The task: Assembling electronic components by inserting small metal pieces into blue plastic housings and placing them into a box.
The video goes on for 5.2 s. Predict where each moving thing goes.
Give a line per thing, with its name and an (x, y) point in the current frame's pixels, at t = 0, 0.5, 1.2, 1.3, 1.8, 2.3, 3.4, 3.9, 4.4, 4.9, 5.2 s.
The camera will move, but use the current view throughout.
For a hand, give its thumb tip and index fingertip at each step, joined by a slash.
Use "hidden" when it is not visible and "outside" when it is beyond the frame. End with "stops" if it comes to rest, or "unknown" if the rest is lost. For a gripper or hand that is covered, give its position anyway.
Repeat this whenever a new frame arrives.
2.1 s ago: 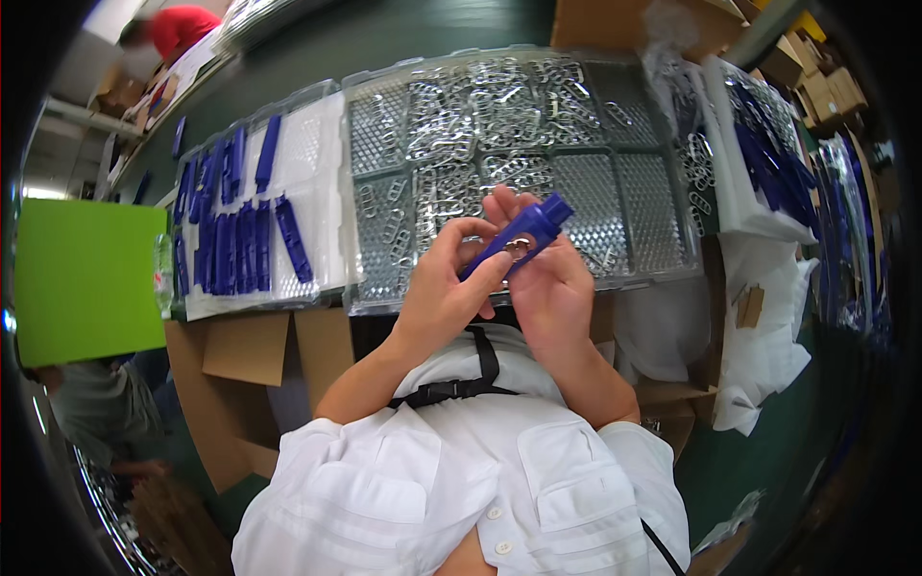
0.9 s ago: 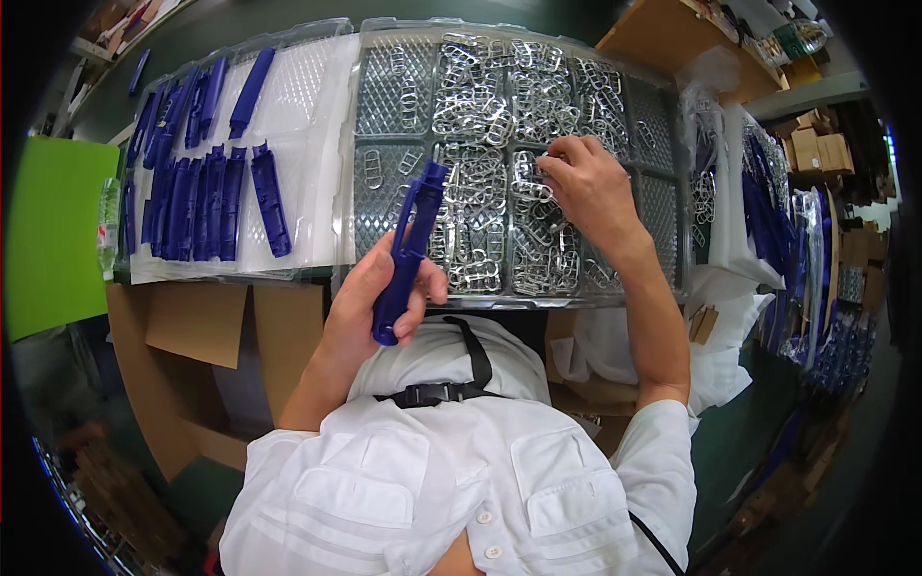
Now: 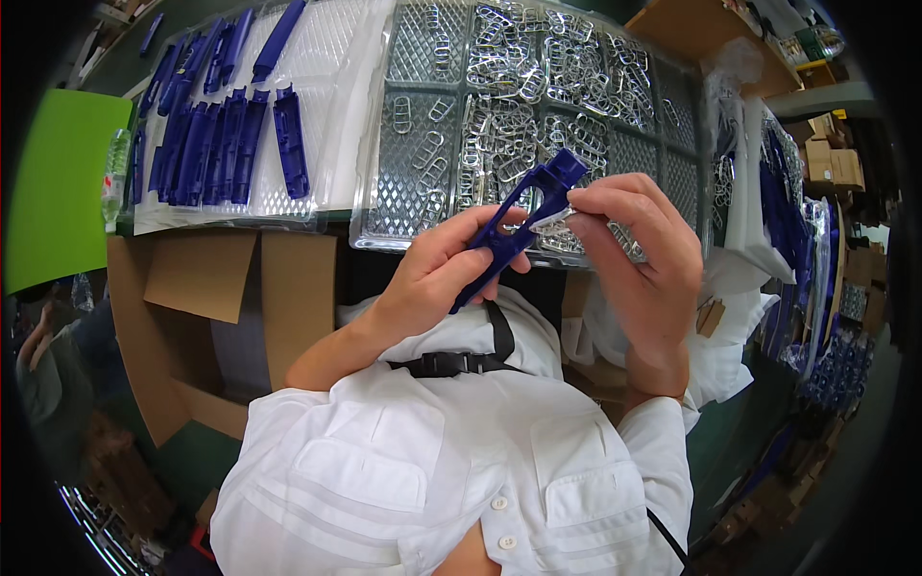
blue plastic housing: (516, 228) (524, 241) (533, 226) (537, 228) (547, 227) (529, 251) hidden hidden hidden hidden hidden
blue plastic housing: hidden hidden hidden hidden hidden hidden hidden hidden hidden (227, 330) (182, 354)
small oval metal insert: (552, 217) (518, 241) (527, 228) (531, 226) (533, 238) (536, 251) hidden hidden hidden hidden hidden
brown cardboard box flap: (200, 275) (200, 275) (200, 275) (200, 275) (200, 275) (200, 275) (200, 275) (211, 228) (203, 275) stops
left hand: (485, 255)/(517, 213) (488, 263)/(521, 234) (515, 249)/(521, 241) (519, 241)/(523, 247) (521, 259)/(536, 252) (504, 291)/(498, 226) (88, 273)/(71, 262) (164, 253)/(172, 229) (251, 287)/(252, 281) (206, 316)/(219, 311) (165, 358)/(168, 323)
right hand: (580, 225)/(579, 208) (546, 221)/(555, 211) (537, 220)/(544, 187) (535, 223)/(550, 195) (550, 212)/(559, 183) (581, 263)/(551, 180) (610, 241)/(612, 201) (587, 187)/(581, 161) (595, 186)/(591, 160) (588, 182)/(586, 165) (590, 174)/(590, 157)

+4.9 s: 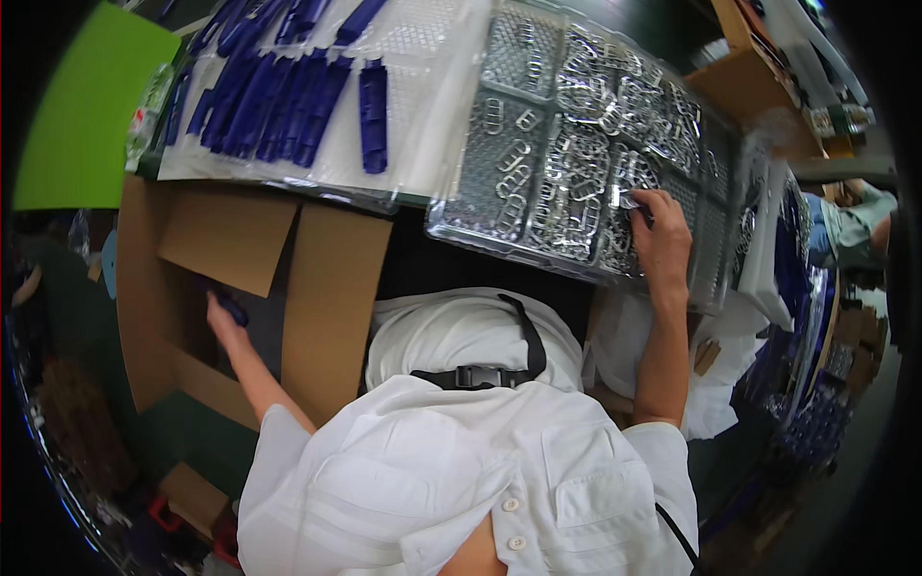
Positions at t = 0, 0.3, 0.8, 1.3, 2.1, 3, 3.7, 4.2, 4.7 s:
blue plastic housing: (230, 308) (191, 328) (550, 236) (561, 229) (592, 250) (591, 258) (591, 258) (612, 284) (612, 285)
small oval metal insert: (630, 202) (646, 197) (663, 239) (656, 245) (659, 284) (594, 259) (589, 255) (612, 274) (621, 285)
left hand: (210, 290)/(224, 287) (172, 330)/(180, 290) (525, 212)/(582, 217) (537, 205)/(592, 209) (579, 270)/(589, 242) (567, 283)/(583, 257) (584, 265)/(585, 278) (578, 308)/(590, 268) (580, 319)/(596, 262)
right hand: (639, 209)/(639, 193) (644, 202)/(647, 187) (669, 243)/(668, 210) (657, 260)/(667, 219) (670, 280)/(682, 264) (617, 252)/(628, 238) (594, 254)/(610, 234) (633, 275)/(642, 249) (639, 277)/(638, 251)

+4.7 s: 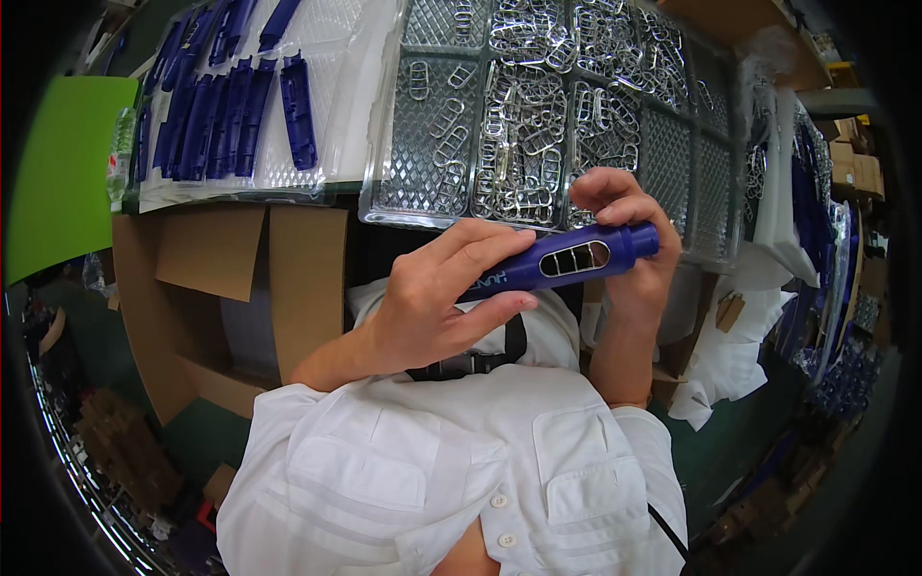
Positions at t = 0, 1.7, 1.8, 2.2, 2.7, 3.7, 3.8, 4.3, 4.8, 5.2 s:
blue plastic housing: hidden hidden hidden hidden hidden (214, 326) (233, 313) (414, 267) (465, 280) (466, 277)
small oval metal insert: hidden hidden hidden hidden (660, 134) (666, 178) (661, 182) (531, 253) (474, 264) (474, 262)
left hand: (526, 303)/(532, 234) outside (157, 1)/outside (192, 295)/(197, 278) (243, 254)/(230, 243) (196, 317)/(198, 302) (209, 308)/(215, 285) (382, 216)/(438, 220) (440, 234)/(491, 238) (450, 242)/(492, 240)
right hand: (598, 249)/(596, 214) (619, 208)/(617, 183) (622, 206)/(622, 181) (612, 141)/(610, 123) (663, 126)/(659, 106) (684, 190)/(683, 174) (677, 191)/(676, 174) (555, 244)/(566, 220) (500, 245)/(498, 231) (496, 243)/(496, 234)

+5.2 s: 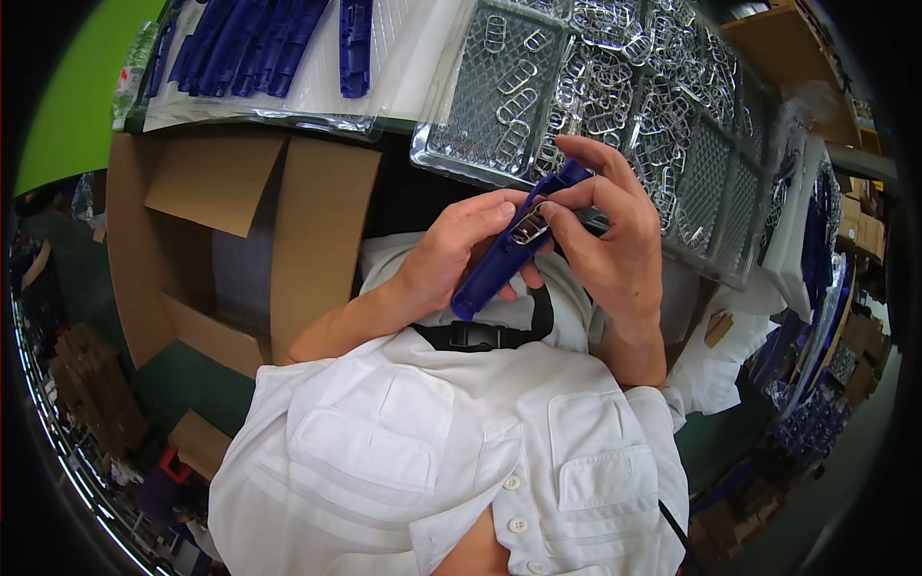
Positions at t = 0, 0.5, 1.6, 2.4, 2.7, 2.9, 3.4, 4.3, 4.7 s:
blue plastic housing: (517, 239) (509, 233) (545, 218) (584, 263) (585, 260) (581, 253) (591, 221) (601, 229) (616, 267)
small oval metal insert: (530, 225) (524, 217) hidden (600, 269) (601, 265) (599, 252) (606, 220) (608, 226) (622, 267)
left hand: (508, 200)/(544, 207) (507, 203)/(538, 206) (528, 246)/(537, 208) (525, 287)/(553, 226) (527, 284)/(553, 223) (527, 284)/(551, 220) (561, 289)/(561, 211) (561, 289)/(573, 249) (581, 311)/(600, 273)
right hand: (556, 210)/(559, 201) (546, 195)/(564, 180) (555, 204)/(581, 178) (601, 260)/(623, 227) (606, 256)/(623, 217) (630, 247)/(626, 195) (646, 220)/(630, 144) (656, 217)/(625, 149) (673, 266)/(651, 195)

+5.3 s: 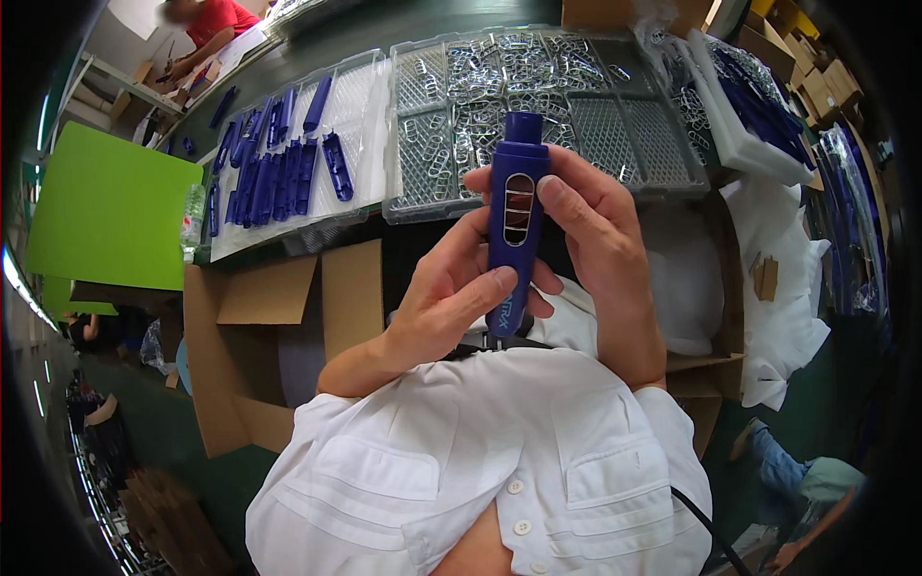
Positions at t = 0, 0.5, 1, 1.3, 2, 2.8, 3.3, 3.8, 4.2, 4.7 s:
blue plastic housing: (514, 222) (507, 223) (521, 167) (510, 136) (520, 131) (566, 125) (444, 123) (461, 145) (473, 138) (483, 142)
small oval metal insert: (517, 209) (509, 216) (529, 168) hidden hidden (570, 133) (761, 64) hidden hidden hidden
small oval metal insert: hidden hidden hidden hidden hidden hidden hidden hidden (569, 82) (492, 129)
left hand: (512, 267)/(527, 214) (495, 239)/(519, 208) (522, 196)/(527, 180) (510, 158)/(517, 141) (511, 135)/(527, 135) (555, 131)/(551, 121) (419, 115)/(460, 116) (429, 136)/(470, 129) (442, 129)/(481, 129) (466, 162)/(495, 137)
right hand: (551, 174)/(507, 152) (540, 193)/(507, 161) (521, 173)/(515, 135) (507, 145)/(505, 113) (517, 123)/(521, 101) (576, 141)/(564, 120) (750, 59)/(753, 54) (583, 84)/(588, 84) (581, 74)/(570, 67) (521, 122)/(508, 102)

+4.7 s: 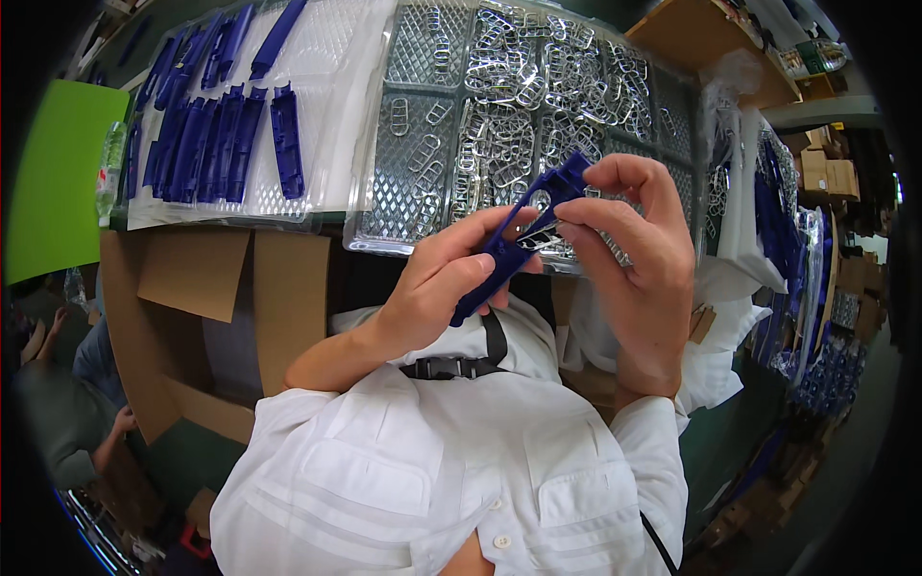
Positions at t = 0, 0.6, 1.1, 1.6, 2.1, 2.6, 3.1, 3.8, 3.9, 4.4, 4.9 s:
blue plastic housing: (516, 236) (513, 254) (528, 244) (540, 252) (531, 254) (537, 245) (530, 236) (515, 201) (516, 198) (524, 195) (534, 177)
small oval metal insert: (537, 230) (514, 249) (523, 243) (537, 241) (553, 239) (553, 233) (543, 229) (530, 189) stops
left hand: (486, 260)/(525, 211) (488, 274)/(518, 234) (516, 260)/(523, 274) (510, 289)/(533, 249) (513, 326)/(504, 232) (511, 326)/(503, 235) (502, 323)/(490, 231) (506, 305)/(471, 199) (509, 302)/(473, 195) (494, 220)/(514, 169) (512, 211)/(524, 164)
right hand: (577, 233)/(578, 209) (544, 226)/(552, 213) (531, 239)/(538, 210) (557, 234)/(552, 189) (597, 224)/(560, 162) (601, 212)/(561, 151) (594, 201)/(544, 139) (579, 144)/(512, 92) (582, 138)/(514, 86) (597, 144)/(535, 86) (529, 181)/(532, 108)

